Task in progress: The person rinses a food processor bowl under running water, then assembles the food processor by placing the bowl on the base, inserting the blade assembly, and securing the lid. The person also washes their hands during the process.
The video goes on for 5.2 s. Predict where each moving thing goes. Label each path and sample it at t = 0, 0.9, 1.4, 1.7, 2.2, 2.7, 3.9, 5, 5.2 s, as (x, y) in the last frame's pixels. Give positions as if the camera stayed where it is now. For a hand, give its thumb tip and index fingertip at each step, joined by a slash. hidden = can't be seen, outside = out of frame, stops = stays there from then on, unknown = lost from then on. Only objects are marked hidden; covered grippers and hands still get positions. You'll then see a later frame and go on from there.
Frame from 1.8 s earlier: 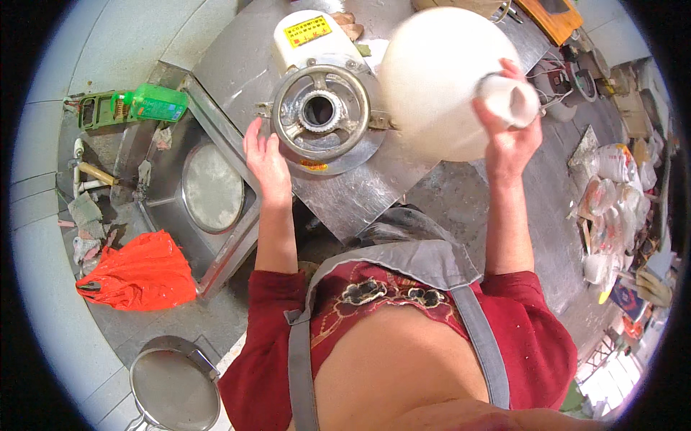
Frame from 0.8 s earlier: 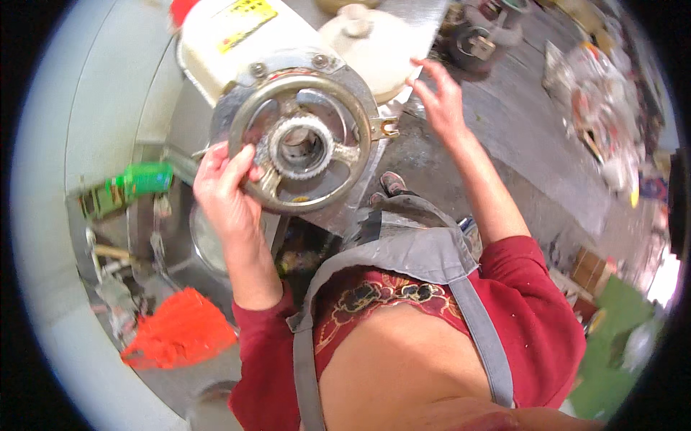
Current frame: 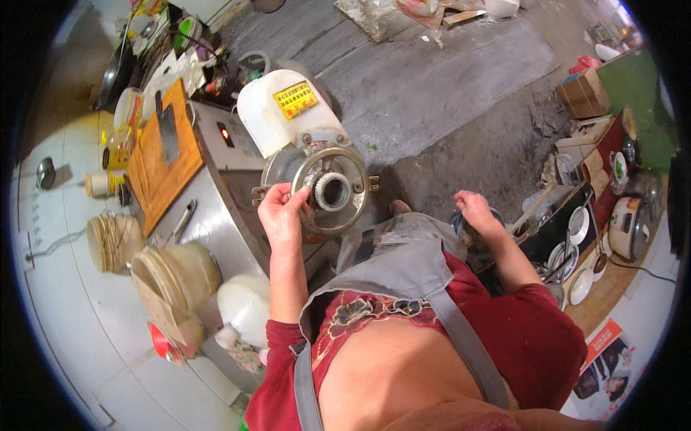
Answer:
metal grinder lid with handwheel and white cover: (311, 167) (269, 12) outside outside outside outside outside stops
left hand: (305, 187)/(300, 187) (255, 14)/(258, 15) outside outside outside outside outside stops
right hand: (459, 203)/(457, 198) (480, 150)/(483, 153) (414, 6)/(415, 8) (407, 4)/(408, 7) outside outside outside stops

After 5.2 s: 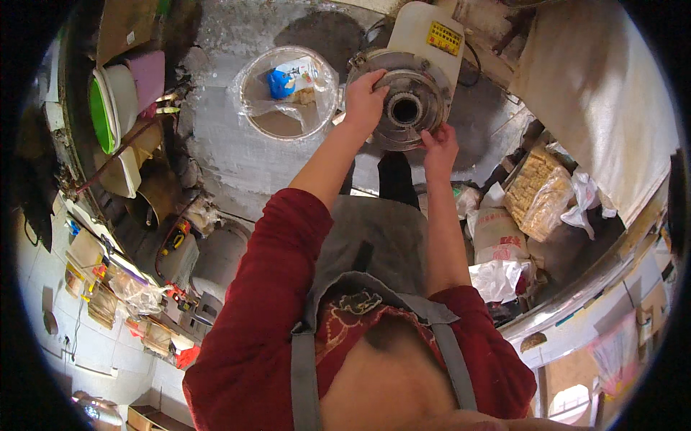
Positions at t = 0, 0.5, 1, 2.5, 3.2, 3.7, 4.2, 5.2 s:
metal clamp bolt with wing nut: hidden hidden hidden (341, 57) (349, 53) (360, 58) (356, 61) (357, 63)
metal clamp bolt with wing nut: hidden hidden hidden (429, 152) (434, 149) (428, 145) (428, 137) (424, 139)
left hand: (387, 88)/(383, 72) (387, 87)/(384, 71) (386, 85)/(377, 66) (349, 46)/(336, 36) (353, 59)/(347, 21) (344, 69)/(365, 57) (349, 65)/(357, 55) (351, 68)/(358, 60)
right hand: (423, 132)/(436, 122) (424, 132)/(435, 123) (423, 133)/(436, 123) (433, 138)/(428, 137) (432, 158)/(441, 153) (437, 148)/(433, 144) (429, 139)/(433, 133) (428, 137)/(436, 132)

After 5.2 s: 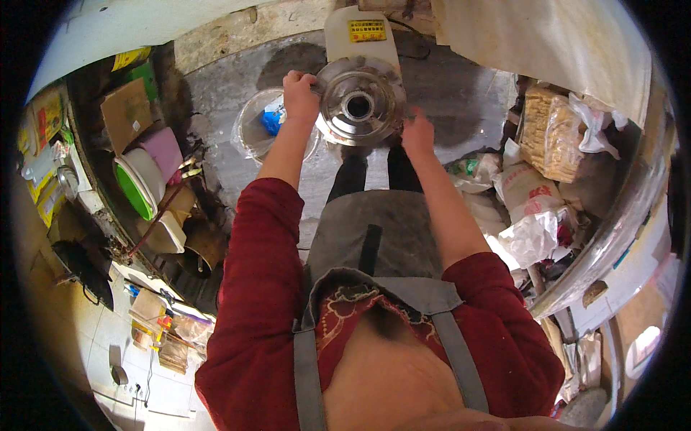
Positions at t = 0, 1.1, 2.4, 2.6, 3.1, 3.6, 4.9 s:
right hand: (405, 120)/(413, 113) (410, 119)/(405, 122) (402, 126)/(403, 102) (404, 121)/(422, 104) (398, 133)/(406, 124) (406, 133)/(407, 134) (393, 126)/(403, 132)

